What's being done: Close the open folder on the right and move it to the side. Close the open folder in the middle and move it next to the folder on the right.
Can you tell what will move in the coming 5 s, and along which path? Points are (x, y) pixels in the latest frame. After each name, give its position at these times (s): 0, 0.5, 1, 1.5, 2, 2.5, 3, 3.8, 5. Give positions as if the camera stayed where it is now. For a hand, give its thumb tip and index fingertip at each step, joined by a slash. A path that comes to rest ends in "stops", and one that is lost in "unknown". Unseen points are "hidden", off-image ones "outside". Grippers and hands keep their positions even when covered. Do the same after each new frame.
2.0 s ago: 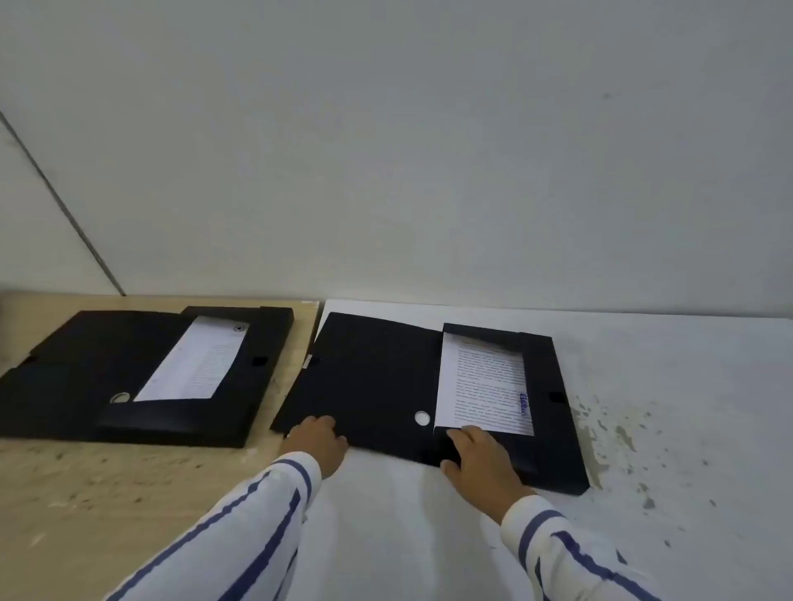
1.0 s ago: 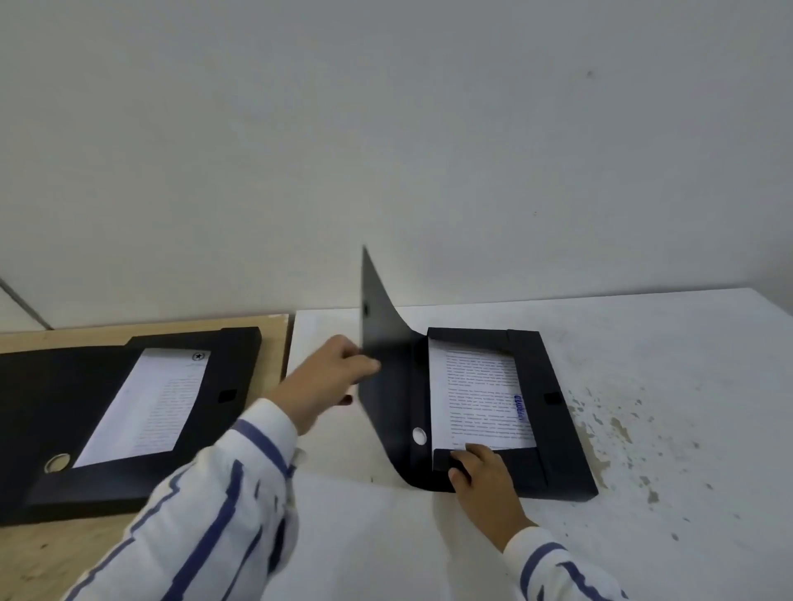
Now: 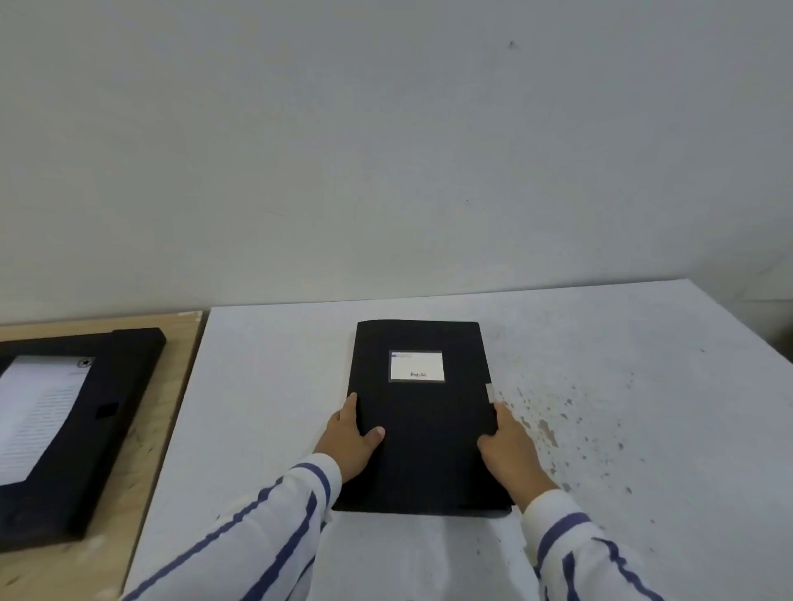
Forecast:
black box folder with white label: (420, 413) (413, 412) (405, 370) (404, 362) (413, 354) stops
black box folder with white label: (59, 430) (59, 430) (59, 430) (59, 430) (59, 430) (59, 430) (30, 442) (78, 425) (200, 377)
left hand: (384, 426)/(353, 391) (383, 423)/(357, 404) (382, 375)/(351, 367) (360, 379)/(324, 367) (178, 401)/(149, 384) outside outside outside (130, 410)/(121, 377)
right hand: (481, 427)/(486, 410) (466, 425)/(471, 409) (457, 372)/(455, 358) (437, 373)/(449, 345) (199, 408)/(201, 368) outside outside (27, 407)/(20, 414) (240, 405)/(262, 369)

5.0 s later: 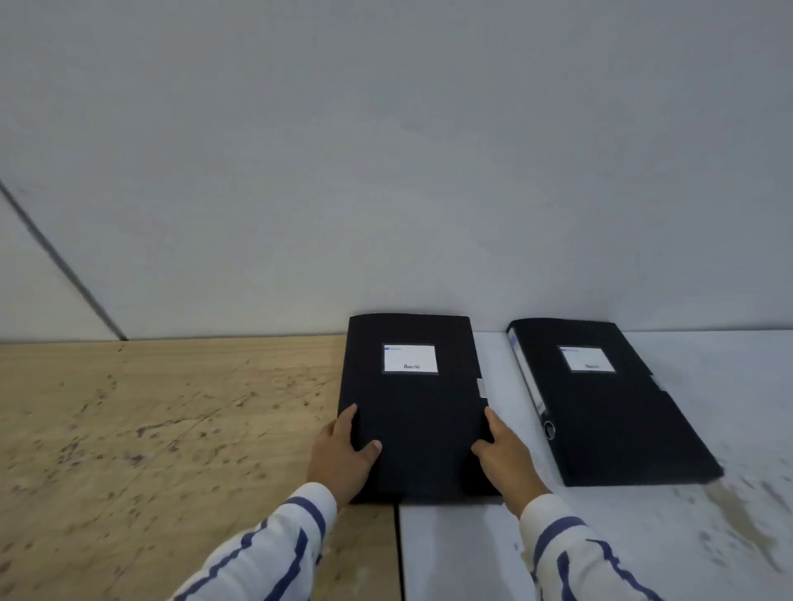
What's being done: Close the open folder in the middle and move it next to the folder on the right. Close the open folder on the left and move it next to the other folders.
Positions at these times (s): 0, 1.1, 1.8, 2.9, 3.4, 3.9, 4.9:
black box folder with white label: (413, 406) (461, 402) (471, 401) stops
left hand: (376, 439)/(351, 403) (435, 442)/(403, 400) (209, 494)/(186, 453) outside outside outside outside
right hand: (479, 442)/(484, 405) (514, 426)/(521, 397) (226, 495)/(232, 448) outside outside outside outside

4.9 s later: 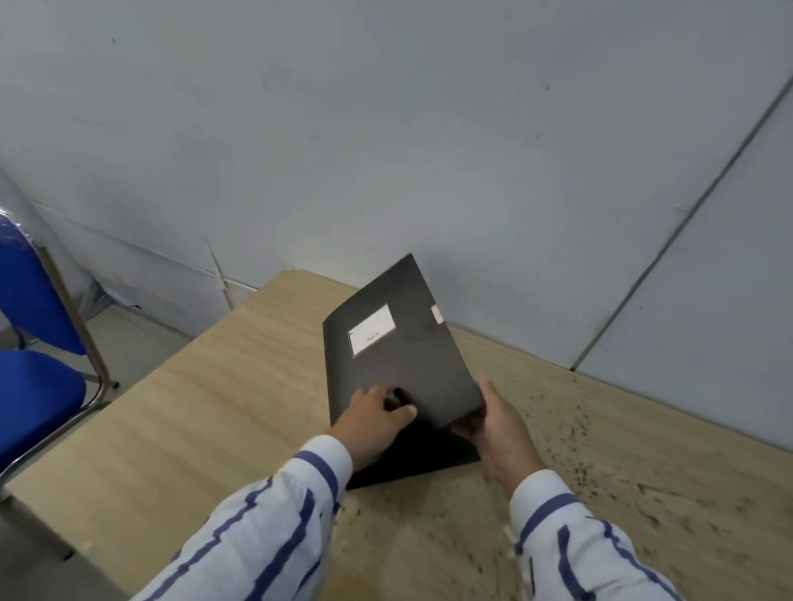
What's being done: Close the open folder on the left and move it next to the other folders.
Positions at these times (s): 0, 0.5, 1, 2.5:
black box folder with white label: (399, 375) (396, 394) (401, 402) (784, 540)
left hand: (417, 406)/(399, 389) (382, 423)/(355, 389) (380, 434)/(354, 407) outside/(784, 529)
right hand: (474, 378)/(451, 381) (463, 417)/(473, 401) (463, 435)/(481, 402) outside

